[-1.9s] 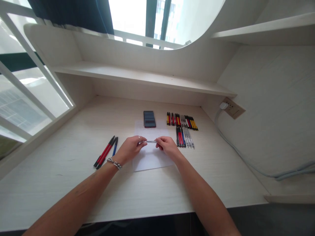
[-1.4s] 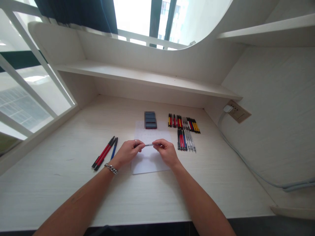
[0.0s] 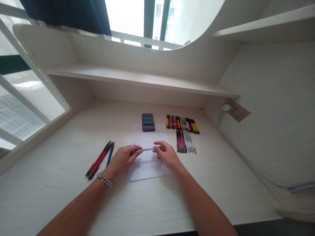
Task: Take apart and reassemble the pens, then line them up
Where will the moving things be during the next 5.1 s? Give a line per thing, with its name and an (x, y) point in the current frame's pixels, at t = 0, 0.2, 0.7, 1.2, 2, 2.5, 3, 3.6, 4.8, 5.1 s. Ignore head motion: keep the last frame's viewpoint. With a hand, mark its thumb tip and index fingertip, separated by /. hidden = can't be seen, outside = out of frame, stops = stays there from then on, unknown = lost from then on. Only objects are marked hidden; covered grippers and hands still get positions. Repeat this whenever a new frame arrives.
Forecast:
clear retractable pen body: (146, 149) (146, 149) (145, 152) (145, 153) (140, 154) (136, 154) (136, 153) (135, 153) (134, 151) (133, 150)
clear pen front barrel: hidden hidden hidden hidden (152, 152) (158, 147) (147, 144) (148, 141) stops
black ink refill: hidden hidden hidden hidden (145, 153) (144, 152) (144, 152) (142, 152) (150, 148) (151, 151)
left hand: (142, 151)/(144, 151) (142, 151)/(144, 151) (142, 155)/(146, 151) (140, 159)/(149, 153) (137, 157)/(144, 156) (136, 156)/(143, 155) (136, 156)/(143, 154) (136, 155)/(142, 153) (136, 152)/(141, 148) (136, 149)/(139, 147)
right hand: (155, 147)/(153, 146) (155, 148)/(154, 149) (154, 151)/(152, 149) (155, 153)/(152, 151) (159, 152)/(158, 149) (162, 147)/(162, 145) (154, 143)/(152, 142) (155, 148)/(151, 148) (158, 148)/(155, 147) (159, 150)/(156, 150)

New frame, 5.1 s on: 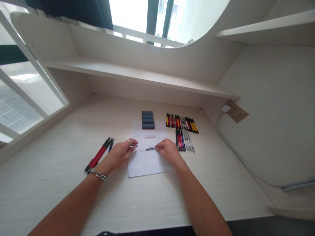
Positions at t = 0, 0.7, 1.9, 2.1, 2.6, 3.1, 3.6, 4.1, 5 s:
clear retractable pen body: (132, 147) (133, 149) (132, 149) (136, 152) (136, 150) (135, 149) (136, 148) (139, 153) (135, 150)
black ink refill: (150, 149) (149, 145) (145, 146) hidden hidden hidden (151, 148) (151, 141) (151, 141)
left hand: (136, 146)/(138, 144) (139, 150)/(143, 146) (140, 150)/(140, 147) (142, 153)/(144, 151) (141, 150)/(146, 148) (140, 149)/(144, 148) (140, 149)/(143, 147) (141, 154)/(144, 152) (140, 151)/(142, 149)
right hand: (158, 147)/(155, 147) (153, 144)/(151, 142) (148, 147)/(147, 145) (145, 149)/(145, 148) (148, 148)/(147, 147) (151, 144)/(150, 144) (152, 148)/(148, 146) (144, 146)/(141, 152) (153, 149)/(148, 148)

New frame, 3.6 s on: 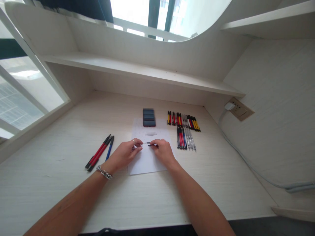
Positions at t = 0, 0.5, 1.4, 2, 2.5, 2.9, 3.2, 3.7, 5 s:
clear retractable pen body: (136, 146) (140, 151) (136, 148) (137, 148) (148, 150) (150, 150) (150, 151) (137, 147) (142, 147)
black ink refill: (152, 146) (151, 139) stops
right hand: (153, 146)/(149, 144) (145, 144)/(142, 150) (154, 147)/(149, 146) (150, 146)/(147, 144) (156, 149)/(153, 148) (162, 145)/(159, 144) (159, 150)/(157, 148) (154, 146)/(151, 144) (151, 142)/(149, 142)

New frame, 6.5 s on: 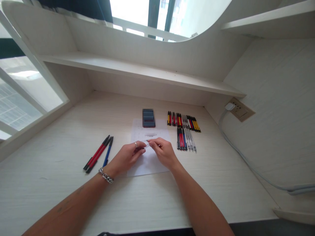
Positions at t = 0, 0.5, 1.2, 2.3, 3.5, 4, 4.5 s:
clear retractable pen body: (142, 147) (137, 146) (134, 145) stops
left hand: (144, 150)/(146, 148) (143, 147)/(143, 144) (138, 144)/(141, 142) stops
right hand: (151, 142)/(148, 141) (156, 142)/(155, 143) (160, 141)/(157, 141) (155, 138)/(153, 136) (161, 139)/(157, 139) (156, 143)/(153, 139) (154, 130)/(152, 128)

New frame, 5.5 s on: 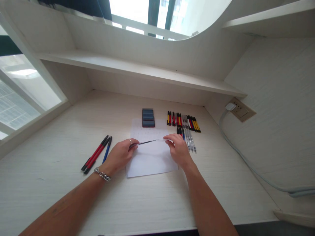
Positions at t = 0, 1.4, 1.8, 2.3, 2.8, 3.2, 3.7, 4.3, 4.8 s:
clear retractable pen body: (134, 145) (145, 149) (144, 148) (145, 148) (145, 148) (149, 143) (178, 145) (178, 143) (164, 140)
left hand: (137, 146)/(140, 144) (141, 150)/(145, 149) (142, 150)/(145, 149) (142, 150)/(145, 148) (142, 151)/(145, 147) (146, 153)/(143, 142) (142, 151)/(140, 148) (136, 151)/(137, 141) (138, 152)/(140, 147)
right hand: (169, 141)/(163, 139) (157, 143)/(155, 147) (157, 145)/(157, 152) (155, 148)/(155, 148) (154, 149)/(154, 147) (154, 149)/(149, 146) (186, 129)/(182, 141) (188, 128)/(180, 139) (168, 130)/(159, 137)

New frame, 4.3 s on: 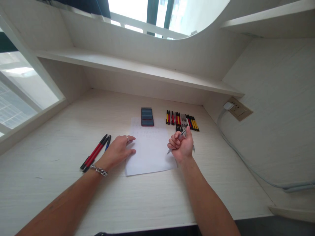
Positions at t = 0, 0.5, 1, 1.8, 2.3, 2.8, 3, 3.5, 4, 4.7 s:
clear retractable pen body: (177, 141) (163, 138) (155, 137) (156, 137) (156, 140) (146, 143) (147, 143) (159, 143) (194, 138) (193, 137)
left hand: (135, 150)/(136, 139) (137, 151)/(139, 145) (139, 152)/(142, 150) (139, 152)/(143, 150) (143, 146)/(146, 145) (140, 146)/(141, 145) (140, 145)/(141, 143) (142, 149)/(145, 141) (141, 149)/(143, 148) (118, 140)/(117, 141)
right hand: (186, 127)/(179, 138) (167, 128)/(158, 136) (147, 137)/(147, 138) (147, 138)/(147, 140) (145, 141)/(146, 143) (156, 136)/(153, 142) (157, 140)/(154, 148) (167, 147)/(163, 147) (195, 139)/(195, 139) (194, 133)/(195, 132)

